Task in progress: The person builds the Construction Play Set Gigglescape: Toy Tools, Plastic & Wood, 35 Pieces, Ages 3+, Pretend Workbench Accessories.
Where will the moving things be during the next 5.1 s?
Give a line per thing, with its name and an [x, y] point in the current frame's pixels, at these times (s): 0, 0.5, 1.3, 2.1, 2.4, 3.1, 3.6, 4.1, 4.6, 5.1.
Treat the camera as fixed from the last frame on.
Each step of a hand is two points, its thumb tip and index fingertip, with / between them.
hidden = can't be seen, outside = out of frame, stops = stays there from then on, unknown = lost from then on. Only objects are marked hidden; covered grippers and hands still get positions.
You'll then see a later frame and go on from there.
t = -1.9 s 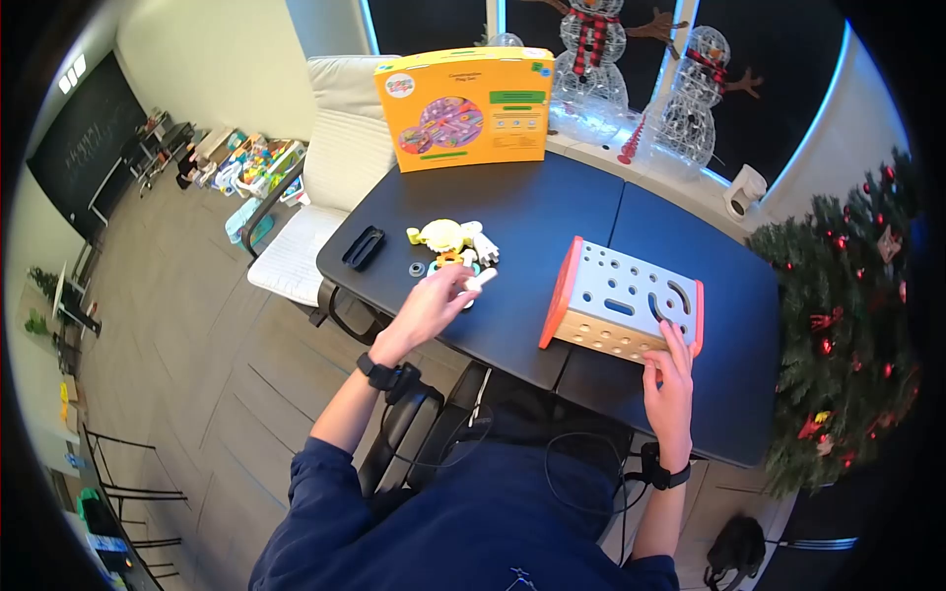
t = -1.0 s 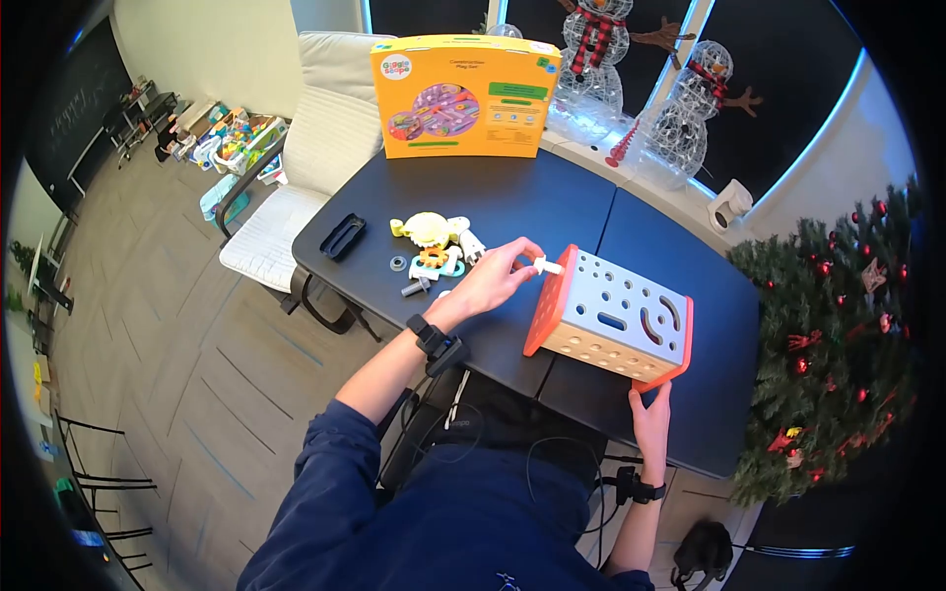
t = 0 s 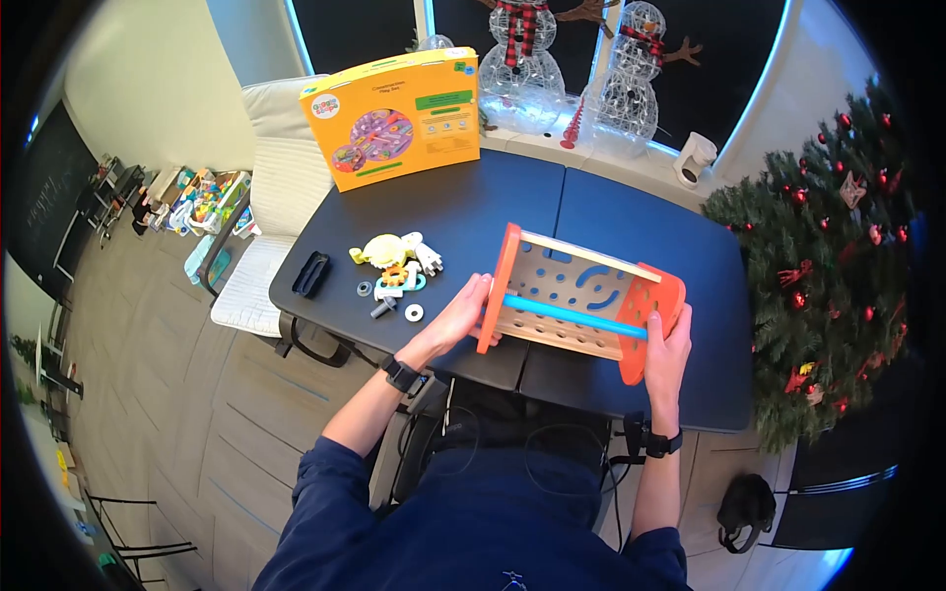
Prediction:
white toy bolt: [502, 292] [502, 331] [497, 328] hidden hidden [504, 327] [505, 332] hidden hidden hidden
white toy nut: [414, 312] [414, 312] [417, 309] [530, 305] [535, 314] [522, 325] [516, 332] stops
left hand: [486, 273]/[499, 293] [491, 320]/[495, 331] [424, 315]/[410, 305] [523, 322]/[530, 291] [521, 325]/[531, 291] [515, 290]/[494, 259] [506, 313]/[492, 270] [513, 324]/[495, 275] stops
right hand: [658, 312]/[662, 305] [645, 298]/[647, 291] [638, 282]/[639, 286] [545, 326]/[544, 312] [537, 324]/[537, 315] [526, 326]/[530, 327] [522, 334]/[525, 338] [519, 337]/[523, 337] [518, 343]/[521, 332] [518, 333]/[523, 328]

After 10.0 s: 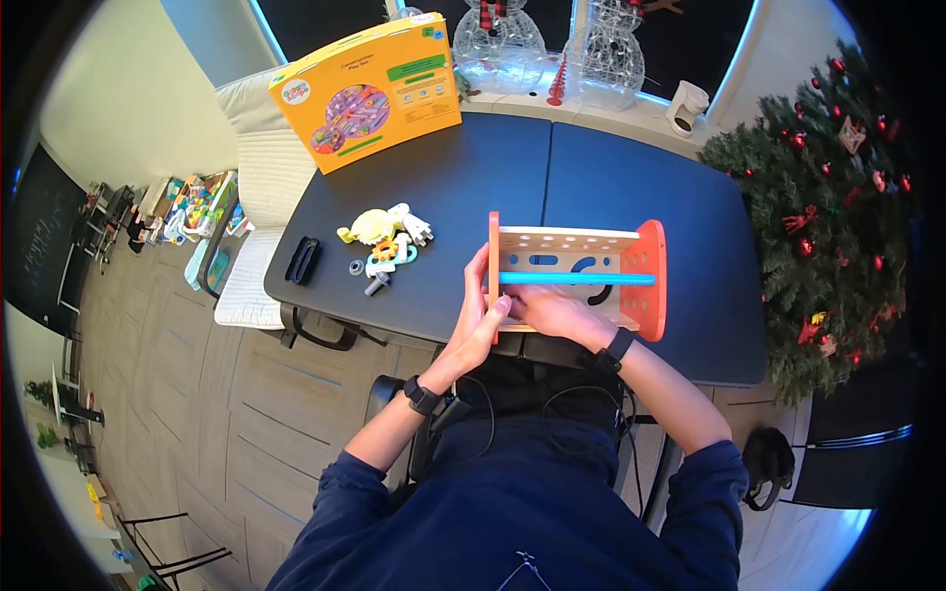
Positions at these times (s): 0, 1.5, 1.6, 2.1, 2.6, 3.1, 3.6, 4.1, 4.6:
right hand: [506, 306]/[504, 291] [505, 300]/[504, 295] [506, 299]/[504, 294] [506, 299]/[505, 295] [503, 303]/[500, 293] [500, 300]/[498, 295] [496, 299]/[494, 299] [500, 301]/[499, 296] [696, 272]/[685, 261]

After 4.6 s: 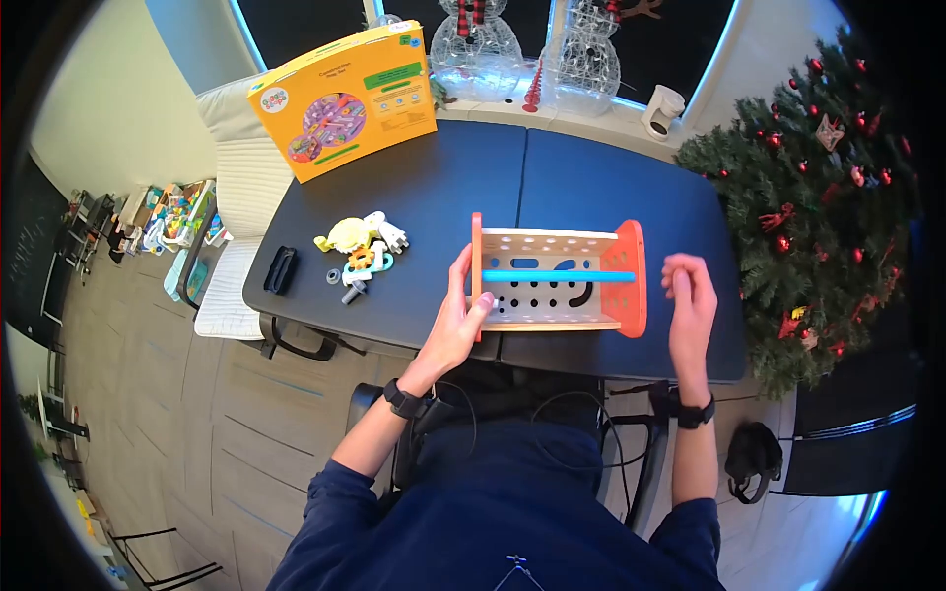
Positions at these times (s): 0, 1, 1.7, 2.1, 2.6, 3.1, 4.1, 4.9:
wooden toy toolbox with orange ends: [554, 278] [554, 244] [544, 251] stops
orange toy gear: [361, 259] [361, 259] [361, 259] [361, 259] [365, 258] [432, 302] [481, 334] [520, 318]
white toy bolt: hidden hidden hidden hidden hidden [350, 284] [338, 277] [507, 325]
left hand: [488, 295]/[469, 247] [470, 290]/[467, 245] [433, 292]/[440, 277] [373, 270]/[358, 256] [371, 263]/[359, 258] [438, 318]/[425, 286] [345, 281]/[340, 269] [511, 340]/[508, 307]
right hand: [670, 271]/[659, 261] [629, 285]/[628, 256] [609, 302]/[615, 283] [616, 329]/[619, 317] [578, 341]/[572, 335] [492, 334]/[477, 343] [495, 335]/[480, 338] [523, 324]/[516, 302]

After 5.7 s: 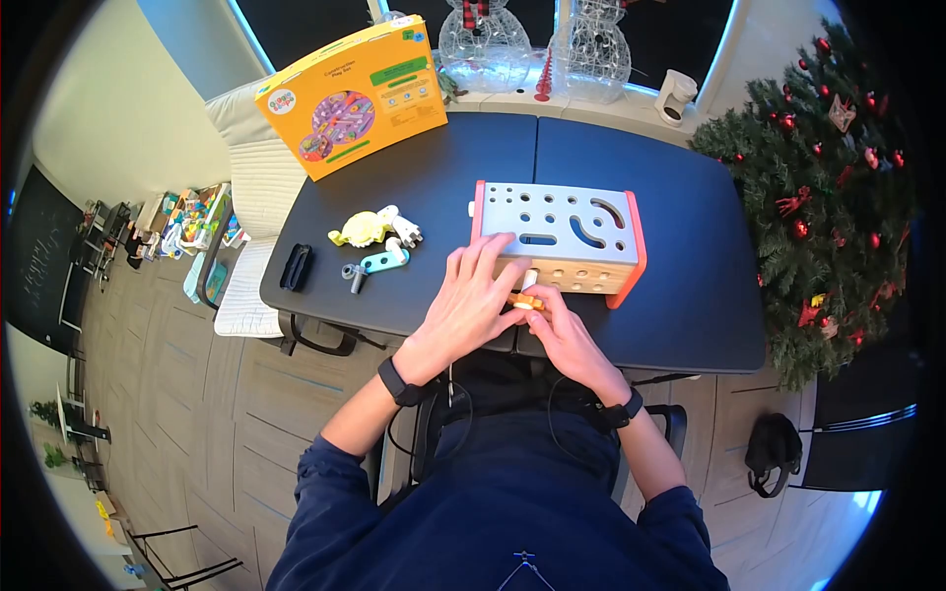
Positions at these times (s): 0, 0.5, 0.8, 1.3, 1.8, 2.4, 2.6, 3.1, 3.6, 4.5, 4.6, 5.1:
orange toy gear: [526, 301] [531, 294] [535, 291] [535, 279] stops
gray toy bolt: [356, 279] [356, 279] [356, 279] [356, 279] [356, 279] [356, 279] [356, 279] [356, 279] [356, 278] [581, 304] [584, 297] [584, 282]
left hand: [521, 310]/[526, 262] [531, 302]/[518, 241] [533, 304]/[517, 241] [528, 289]/[516, 241] [532, 292]/[516, 238] [532, 289]/[519, 239] [532, 285]/[521, 241] [463, 226]/[453, 200] [362, 286]/[345, 276] [556, 335]/[561, 300] [548, 343]/[555, 312] [544, 359]/[554, 326]
right hand: [530, 312]/[527, 295] [537, 302]/[529, 289] [520, 313]/[527, 285] [520, 300]/[526, 272] [527, 301]/[538, 266] [527, 305]/[541, 266] [528, 307]/[543, 267] [551, 312]/[568, 271] [534, 334]/[527, 314] [583, 317]/[587, 300] [587, 312]/[591, 293] [592, 292]/[603, 260]

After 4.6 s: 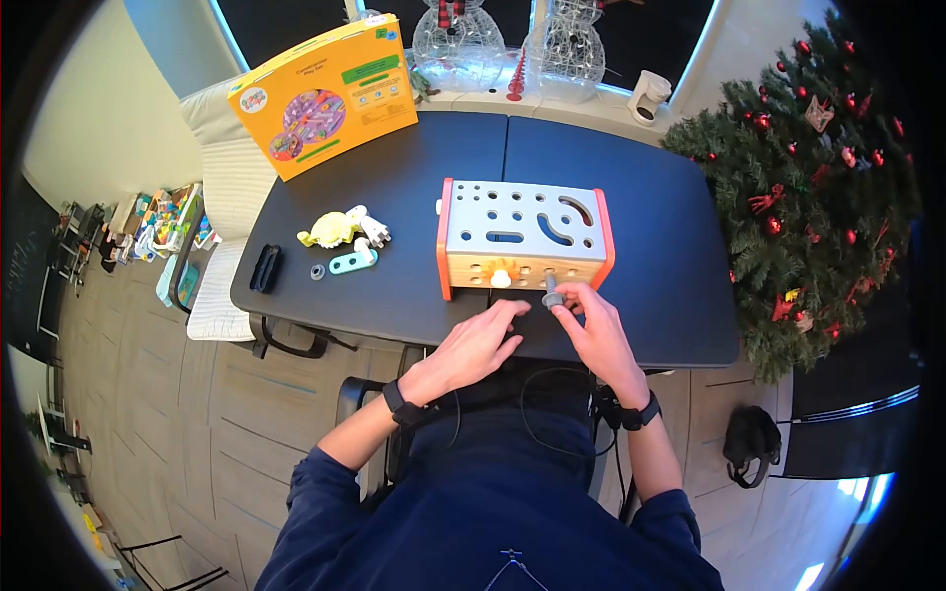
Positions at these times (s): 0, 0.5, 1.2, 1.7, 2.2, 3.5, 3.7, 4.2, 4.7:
wooden toy toolbox with orange ends: [523, 236] [523, 236] [514, 237] [492, 264] [500, 271] stops
white toy bolt: [439, 207] [439, 207] [437, 195] [472, 161] [480, 206] [478, 236] stops
orange toy gear: [501, 272] [501, 272] [503, 265] [544, 244] [555, 237] hidden hidden hidden hidden
white toy bolt: [501, 278] [501, 278] [505, 274] [556, 244] [553, 237] [530, 270] stops
gray toy bolt: [551, 294] [551, 279] [554, 272] [558, 288] [549, 289] [530, 309] stops
gray toy nut: [316, 272] [316, 272] [316, 272] [316, 272] [316, 272] [316, 272] [317, 270] [341, 260] [403, 277]
left hand: [518, 341]/[524, 310] [513, 357]/[523, 324] [489, 330]/[493, 304] [472, 294]/[451, 242] [461, 271]/[454, 277] [373, 253]/[369, 250] [319, 270]/[309, 261] [353, 257]/[342, 252] [488, 308]/[495, 295]
right hand: [556, 309]/[560, 291] [560, 289]/[572, 257] [559, 279]/[575, 245] [561, 287]/[547, 272] [572, 282]/[538, 286] [545, 310]/[537, 302] stops

